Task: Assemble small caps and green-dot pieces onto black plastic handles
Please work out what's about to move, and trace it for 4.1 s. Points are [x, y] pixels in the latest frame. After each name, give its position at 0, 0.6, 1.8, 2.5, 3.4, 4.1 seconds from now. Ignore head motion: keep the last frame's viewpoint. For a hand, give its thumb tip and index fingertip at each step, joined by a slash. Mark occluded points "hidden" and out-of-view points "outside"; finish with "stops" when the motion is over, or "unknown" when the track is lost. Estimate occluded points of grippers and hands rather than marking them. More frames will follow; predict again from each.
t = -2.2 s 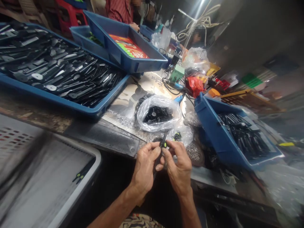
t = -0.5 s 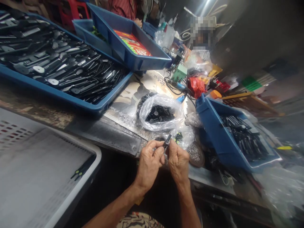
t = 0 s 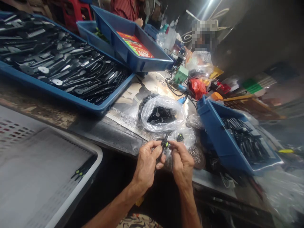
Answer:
black plastic tool with green dot: [163, 147] [164, 147] [173, 151] [176, 154] [177, 160] [168, 161]
left hand: [165, 145]/[165, 146] [164, 145]/[164, 146] [166, 156]/[176, 151] [170, 157]/[177, 155] [175, 163]/[180, 161] [175, 164]/[171, 155]
right hand: [176, 150]/[168, 146] [177, 152]/[170, 148] [175, 153]/[172, 153] [180, 154]/[177, 162] [180, 161]/[176, 165] [175, 166]/[171, 168]

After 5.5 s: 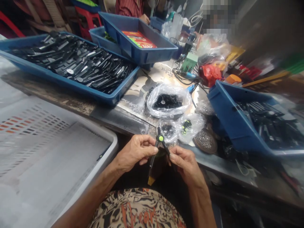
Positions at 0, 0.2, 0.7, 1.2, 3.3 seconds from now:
black plastic tool with green dot: [159, 148] [159, 148] [156, 151] [136, 152] hidden
left hand: [159, 150]/[158, 149] [158, 148]/[165, 148] [158, 150]/[163, 147] [138, 144]/[142, 137] unknown
right hand: [170, 154]/[171, 162] [167, 154]/[167, 161] [157, 156]/[157, 164] [139, 158]/[146, 166] [118, 159]/[125, 162]

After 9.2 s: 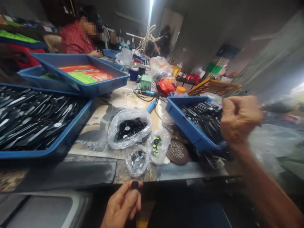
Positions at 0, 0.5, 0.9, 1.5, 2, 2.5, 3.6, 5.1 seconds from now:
black plastic handle: hidden [133, 189] [119, 189] [114, 184] [122, 179] [134, 186] [137, 193] [139, 196]
black plastic handle: hidden hidden [130, 191] [123, 188] [132, 182] [143, 186] [147, 193] [143, 197]
small round cap: hidden hidden hidden [136, 158] [138, 175] [144, 178] hidden hidden
right hand: [225, 102]/[216, 105] [141, 173]/[142, 182] [138, 157]/[134, 158] [137, 156]/[137, 161] [141, 182]/[138, 172] [152, 175]/[151, 177] [148, 178]/[149, 183] [144, 190]/[141, 190]

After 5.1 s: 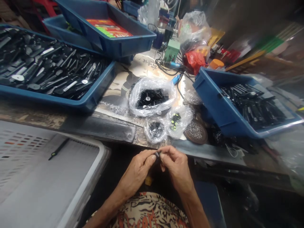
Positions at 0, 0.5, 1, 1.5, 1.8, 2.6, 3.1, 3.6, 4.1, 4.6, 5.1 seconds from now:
black plastic handle: [156, 156] [155, 159] [154, 157] [154, 155] [154, 165] [155, 173] [151, 164] [149, 158] [162, 164] [163, 156] [156, 158]
black plastic handle: [159, 158] [158, 162] [156, 159] [156, 157] [155, 166] [156, 174] [152, 166] [150, 159] hidden hidden hidden
left hand: [156, 155]/[164, 153] [156, 160]/[162, 161] [155, 158]/[158, 161] [157, 155]/[158, 160] [160, 154]/[160, 161] [165, 155]/[164, 160] [154, 143]/[156, 149] [155, 145]/[152, 152] [167, 158]/[167, 163] [166, 154]/[163, 160] [158, 155]/[157, 162]
right hand: [161, 153]/[158, 153] [159, 157]/[157, 156] [158, 155]/[156, 154] [159, 153]/[157, 155] [160, 153]/[159, 155] [168, 156]/[166, 152] [147, 178]/[149, 183] [155, 176]/[152, 183] [168, 155]/[162, 157] [168, 142]/[165, 149] [146, 94]/[147, 95]

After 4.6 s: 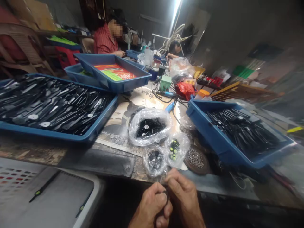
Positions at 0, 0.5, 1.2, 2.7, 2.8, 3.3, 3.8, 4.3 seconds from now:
black plastic handle: [165, 195] [157, 198] [149, 191] [162, 196] [161, 197] [166, 202] [162, 201] [163, 203]
short black plastic piece with round end: hidden hidden hidden [167, 191] [167, 192] [172, 198] [166, 197] [166, 198]
left hand: [168, 193]/[166, 200] [159, 195]/[159, 203] [152, 188]/[151, 195] [165, 193]/[164, 200] [164, 195]/[164, 203] [168, 205]/[169, 210] [169, 205]/[167, 203] [171, 202]/[165, 203]
right hand: [169, 177]/[166, 186] [146, 124]/[147, 123] [149, 124]/[149, 123] [172, 186]/[168, 186] [171, 189]/[168, 188] [174, 198]/[170, 198] [170, 192]/[167, 193] [169, 191]/[167, 194]

